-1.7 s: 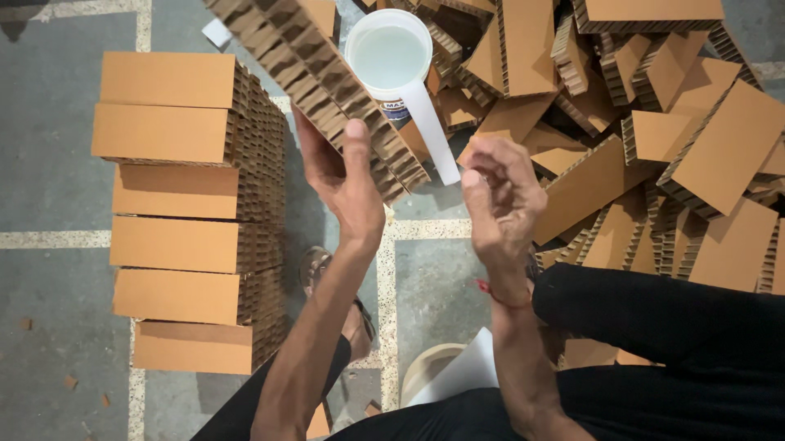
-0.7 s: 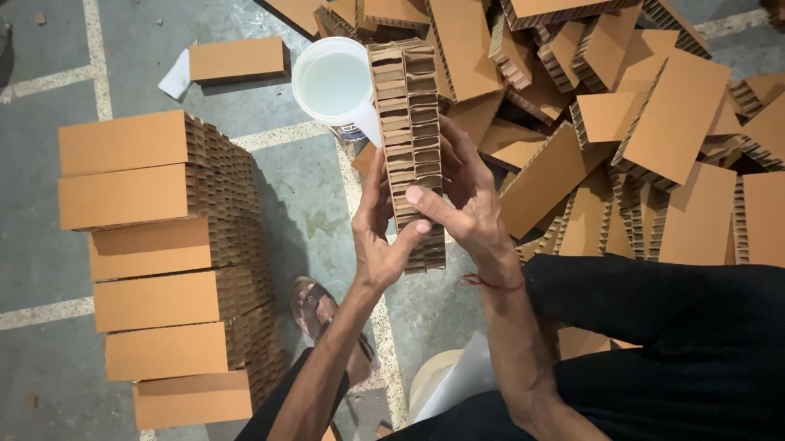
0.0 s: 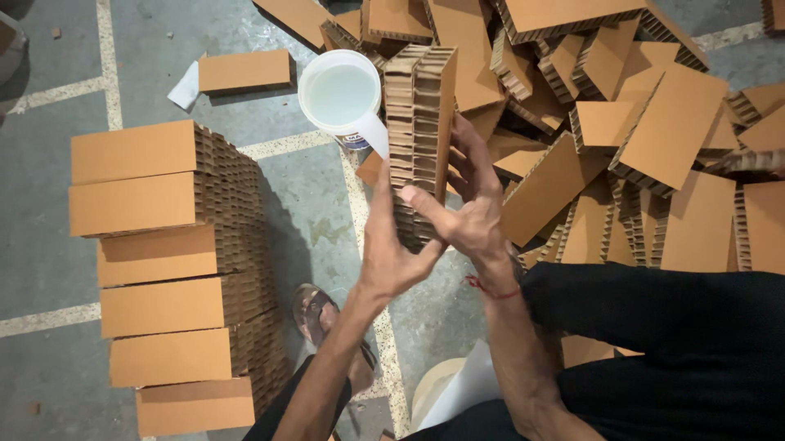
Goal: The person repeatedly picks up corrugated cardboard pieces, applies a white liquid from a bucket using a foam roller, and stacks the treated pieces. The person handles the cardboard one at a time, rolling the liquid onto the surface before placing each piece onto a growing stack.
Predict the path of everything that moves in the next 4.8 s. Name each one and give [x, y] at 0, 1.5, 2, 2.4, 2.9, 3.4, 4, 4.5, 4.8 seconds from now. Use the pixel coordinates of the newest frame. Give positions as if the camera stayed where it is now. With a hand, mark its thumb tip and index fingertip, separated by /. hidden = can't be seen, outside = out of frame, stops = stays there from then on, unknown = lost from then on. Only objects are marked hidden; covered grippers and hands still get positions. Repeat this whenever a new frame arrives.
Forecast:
double-layer honeycomb cardboard block: [420, 141] [464, 195] [465, 194] [466, 194] [466, 193] [466, 194] [505, 168] [513, 167] [515, 166]
left hand: [442, 229]/[393, 153] [438, 254]/[429, 209] [436, 257]/[429, 207] [436, 256]/[429, 209] [437, 255]/[430, 209] [436, 254]/[432, 214] [439, 249]/[419, 192] [450, 250]/[426, 197] [451, 250]/[427, 199]
right hand: [406, 194]/[449, 114] [479, 205]/[488, 148] [485, 200]/[489, 143] [485, 197]/[486, 146] [486, 194]/[480, 150] [483, 197]/[483, 147] [592, 155]/[566, 142] [591, 148]/[569, 128] [588, 148]/[569, 125]

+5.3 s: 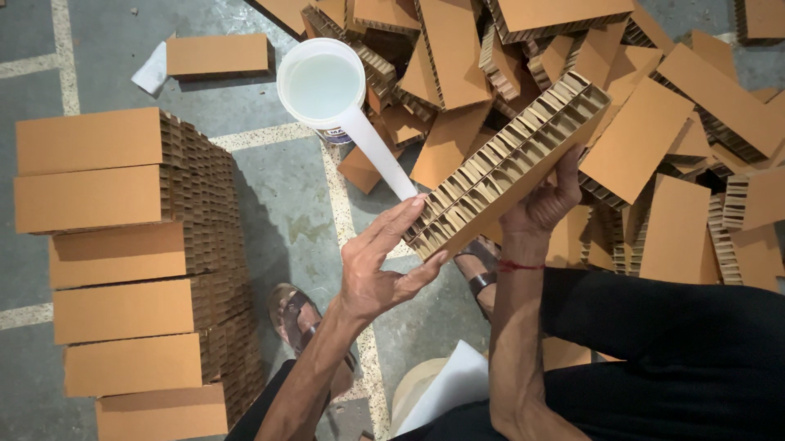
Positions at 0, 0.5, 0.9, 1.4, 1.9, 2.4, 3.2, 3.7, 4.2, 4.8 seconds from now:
double-layer honeycomb cardboard block: [505, 168] [504, 169] [505, 170] [502, 168] [444, 110] [428, 118] [353, 145] [30, 248] [96, 255] [106, 254]
left hand: [441, 252]/[418, 199] [438, 252]/[417, 199] [436, 252]/[416, 198] [440, 248]/[394, 184] [381, 199]/[333, 165] [370, 194]/[340, 172] [329, 178]/[328, 163] [31, 273]/[54, 258] [99, 275]/[113, 275] [106, 274]/[126, 274]
right hand: [580, 150]/[563, 124] [578, 151]/[559, 132] [574, 158]/[559, 139] [568, 157]/[555, 134] [472, 181]/[450, 142] [433, 181]/[417, 158] [410, 204]/[401, 149] [425, 184]/[426, 144] [412, 198]/[414, 157] [403, 202]/[405, 165]

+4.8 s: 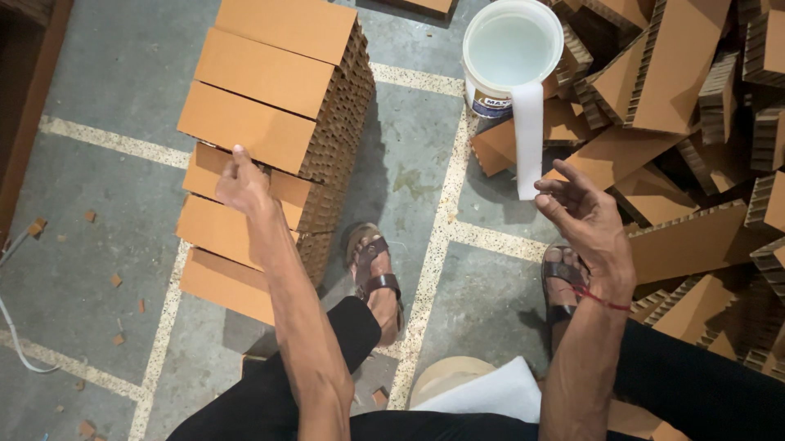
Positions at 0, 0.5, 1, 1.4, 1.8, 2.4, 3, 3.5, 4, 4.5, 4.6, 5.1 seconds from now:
double-layer honeycomb cardboard block: [247, 127] [253, 143] stops
single honeycomb cardboard piece: [687, 244] [687, 244] [696, 231] [669, 206] [483, 169] [420, 155] [458, 170] [463, 172] [468, 177] [487, 170] [488, 171] [487, 180]
white foam strip: [529, 141] [529, 141] [529, 141] [529, 141] [529, 141] [520, 159] [535, 18] [553, 5] [575, 54] [650, 105] [659, 120] [654, 140]
left hand: [237, 145]/[250, 152] [253, 152]/[249, 160] [368, 126]/[346, 108] [550, 197]/[538, 161] [431, 146]/[474, 142] [364, 159]/[419, 129] [408, 163]/[466, 146] [418, 163]/[480, 153] [429, 163]/[473, 160] [458, 164]/[504, 161] [463, 164]/[504, 167] [469, 166]/[501, 180]
right hand: [539, 198]/[554, 161] [584, 192]/[609, 173] [648, 217]/[756, 241] [627, 197]/[698, 176] [553, 164]/[524, 152] [539, 182]/[527, 147] [528, 32]/[537, 15] outside [568, 63]/[573, 64] [556, 122]/[583, 108] [561, 123]/[594, 109] [544, 146]/[560, 120]

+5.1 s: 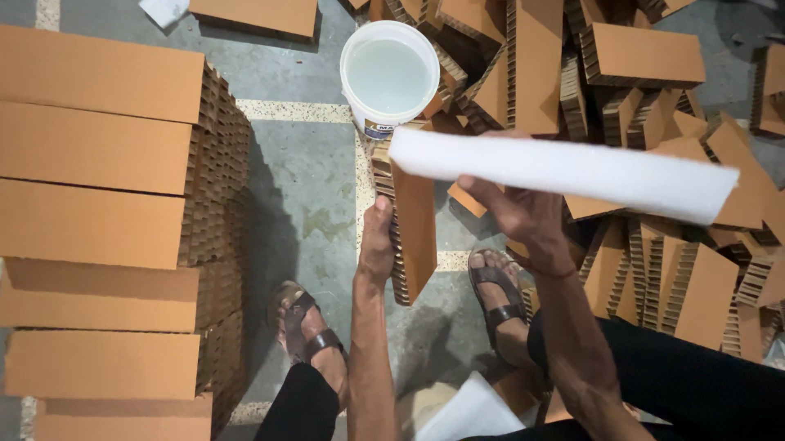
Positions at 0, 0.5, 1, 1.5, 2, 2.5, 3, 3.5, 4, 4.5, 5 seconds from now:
single honeycomb cardboard piece: [408, 217] [400, 217] [411, 226] [372, 212] [339, 207] [357, 208] [364, 204] [377, 200] [364, 193] [399, 203] [370, 195]
white foam strip: [564, 169] [623, 165] [592, 184] [532, 251] [564, 68] [416, 37] [417, 52] [487, 110] [545, 176] [553, 92] [522, 228]
left hand: [382, 198]/[414, 203] [356, 201]/[406, 189] [367, 202]/[422, 190] [319, 194]/[374, 175] [273, 200]/[315, 169] [296, 197]/[353, 173] [307, 198]/[364, 178] [325, 198]/[380, 176] [310, 191]/[365, 176] [348, 196]/[411, 187] [317, 194]/[379, 181]
right hand: [460, 177]/[469, 149] [503, 182]/[516, 150] [484, 182]/[487, 157] [462, 282]/[435, 255] [470, 116]/[471, 92] [400, 67]/[400, 44] [407, 50]/[434, 47] [417, 173]/[412, 149] [460, 232]/[445, 209] [434, 128]/[434, 99] [446, 268]/[427, 255]

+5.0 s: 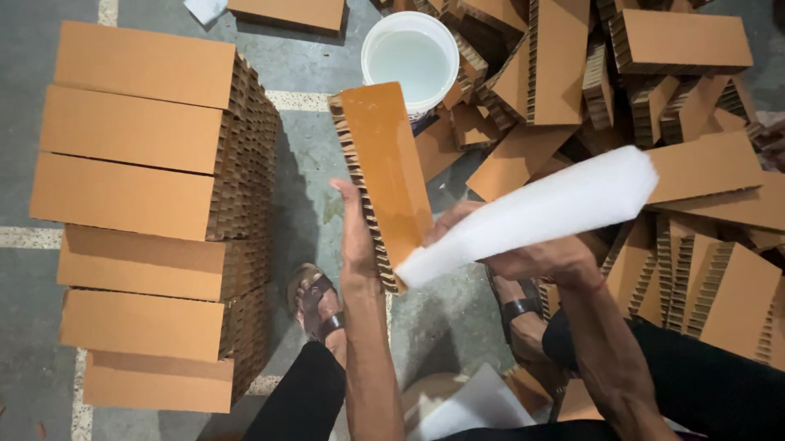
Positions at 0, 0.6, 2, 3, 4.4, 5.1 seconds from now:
single honeycomb cardboard piece: [385, 184] [376, 178] [348, 165] [332, 163] [339, 169] [348, 180]
white foam strip: [530, 213] [528, 174] [530, 227] [595, 166] [533, 181] [420, 34]
left hand: [333, 182]/[395, 171] [320, 187]/[379, 165] [294, 176]/[348, 156] [272, 177]/[325, 146] [299, 195]/[333, 159] [307, 193]/[336, 164]
right hand: [455, 254]/[435, 240] [448, 215]/[422, 197] [456, 257]/[420, 224] [505, 215]/[492, 189] [453, 221]/[458, 201] [408, 55]/[412, 40]

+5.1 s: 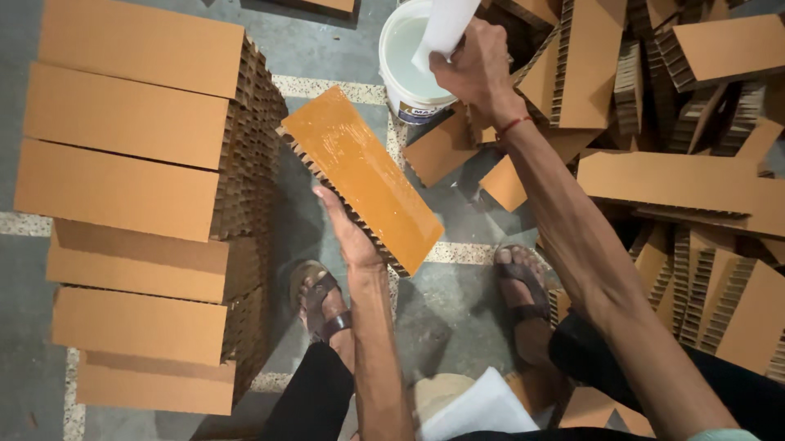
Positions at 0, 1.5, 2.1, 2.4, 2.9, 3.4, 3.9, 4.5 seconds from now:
single honeycomb cardboard piece: [362, 180] [387, 189] [399, 198] [391, 191] [396, 191] [379, 184] [350, 178] [328, 175]
white foam strip: [446, 27] [570, 95] [634, 65] [629, 121] [654, 99] [583, 203] [600, 201] [556, 219]
left hand: [319, 193]/[349, 162] [331, 203]/[384, 175] [340, 198]/[401, 178] [331, 202]/[392, 177] [338, 201]/[399, 176] [320, 197]/[375, 164] [289, 205]/[337, 161] [279, 219]/[318, 166]
right hand: [432, 49]/[437, 33] [466, 173]/[468, 167] [468, 102]/[458, 93] [493, 170]/[476, 155] [499, 132]/[504, 95] [548, 148]/[511, 154] [513, 258]/[485, 234] [451, 252]/[449, 224]

